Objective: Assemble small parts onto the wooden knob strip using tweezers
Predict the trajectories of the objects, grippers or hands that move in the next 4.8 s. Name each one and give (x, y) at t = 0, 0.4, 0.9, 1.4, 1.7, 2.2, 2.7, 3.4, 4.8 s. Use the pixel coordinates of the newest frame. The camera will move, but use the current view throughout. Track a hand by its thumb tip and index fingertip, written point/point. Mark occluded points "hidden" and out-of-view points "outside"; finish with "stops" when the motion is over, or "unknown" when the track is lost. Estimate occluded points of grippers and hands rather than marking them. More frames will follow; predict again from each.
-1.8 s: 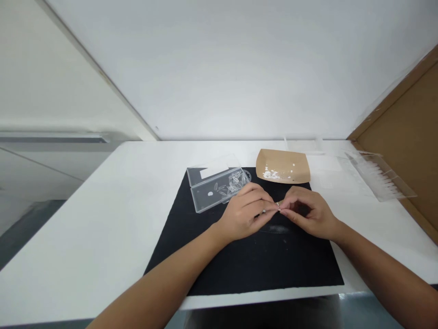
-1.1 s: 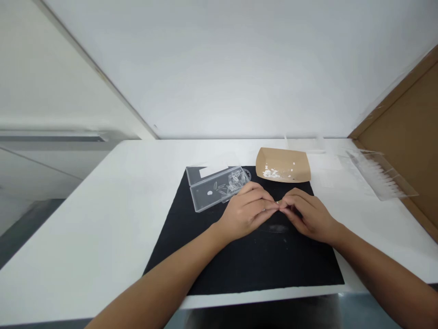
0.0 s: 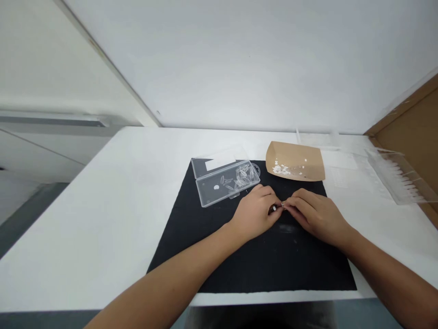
wooden strip with metal knobs: (281, 207) (279, 206) (278, 207) (278, 206) (278, 206) (282, 205) (289, 205) stops
right hand: (289, 207)/(287, 206) (289, 207)/(286, 207) (289, 208)/(286, 207) (288, 208)/(286, 207) (287, 208)/(285, 207) (290, 209)/(290, 211) (336, 171)/(334, 170) (343, 178)/(342, 180) (339, 189)/(341, 190)

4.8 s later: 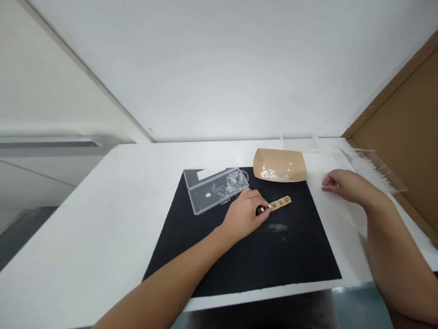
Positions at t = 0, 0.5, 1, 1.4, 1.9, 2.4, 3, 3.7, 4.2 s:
left hand: (269, 208)/(268, 210) (269, 208)/(268, 210) (269, 208)/(268, 209) (269, 208)/(268, 210) (269, 208)/(268, 210) (275, 212)/(268, 202) (284, 222)/(289, 216) (281, 219)/(286, 216) (279, 215)/(284, 213)
right hand: (323, 187)/(326, 188) (324, 188)/(326, 190) (319, 189)/(324, 192) (322, 191)/(325, 193) (326, 191)/(327, 191) (308, 192)/(311, 189) (288, 224)/(288, 221) (287, 222)/(288, 221) (285, 219)/(285, 218)

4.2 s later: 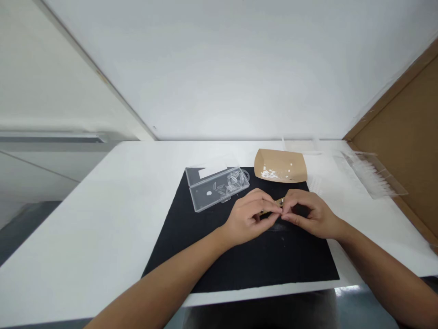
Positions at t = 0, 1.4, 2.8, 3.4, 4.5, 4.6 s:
left hand: (278, 214)/(284, 213) (274, 204)/(276, 205) (278, 208)/(276, 202) (275, 206)/(273, 206) (274, 206)/(273, 204) (273, 207)/(273, 201)
right hand: (284, 218)/(284, 217) (285, 207)/(284, 203) (283, 204)/(283, 203) (281, 204)/(281, 204) stops

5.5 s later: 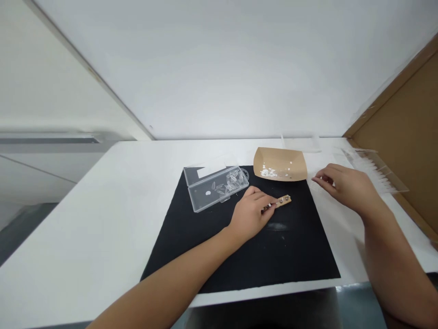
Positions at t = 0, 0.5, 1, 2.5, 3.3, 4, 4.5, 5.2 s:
left hand: (276, 204)/(278, 203) (276, 205)/(278, 203) (277, 206)/(278, 203) (287, 218)/(289, 212) (287, 219)/(289, 214) (285, 220)/(288, 218) (279, 214)/(286, 212) (282, 214)/(285, 211)
right hand: (316, 179)/(320, 181) (325, 188)/(326, 189) (320, 188)/(323, 191) (292, 218)/(299, 218) (288, 220)/(291, 222) (288, 221)/(291, 218) (287, 215)/(289, 214) (287, 216)/(288, 214)

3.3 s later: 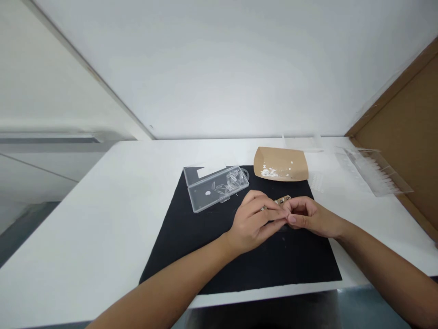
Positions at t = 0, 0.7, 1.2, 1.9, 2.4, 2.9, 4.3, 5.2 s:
left hand: (287, 220)/(289, 216) (285, 221)/(288, 219) (279, 214)/(286, 213) (282, 215)/(286, 212) (282, 217)/(286, 212) (285, 219)/(286, 214) (282, 205)/(282, 192) (285, 208)/(279, 192)
right hand: (288, 221)/(291, 223) (288, 222)/(291, 219) (287, 216)/(290, 215) (287, 217)/(289, 215) (291, 213)/(288, 212) (292, 216)/(286, 214) (291, 199)/(291, 200) (294, 197)/(294, 197)

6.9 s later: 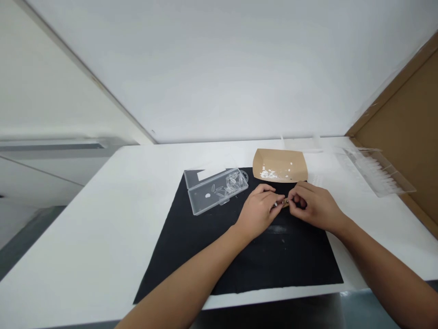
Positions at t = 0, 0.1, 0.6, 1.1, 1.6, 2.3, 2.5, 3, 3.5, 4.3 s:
right hand: (292, 201)/(292, 202) (292, 202)/(291, 203) (291, 201)/(291, 202) (289, 200)/(289, 202) (289, 200)/(290, 203) (290, 202)/(290, 205) (289, 204)/(289, 204) (295, 201)/(293, 199) (325, 186)/(326, 187) (321, 192)/(324, 194)

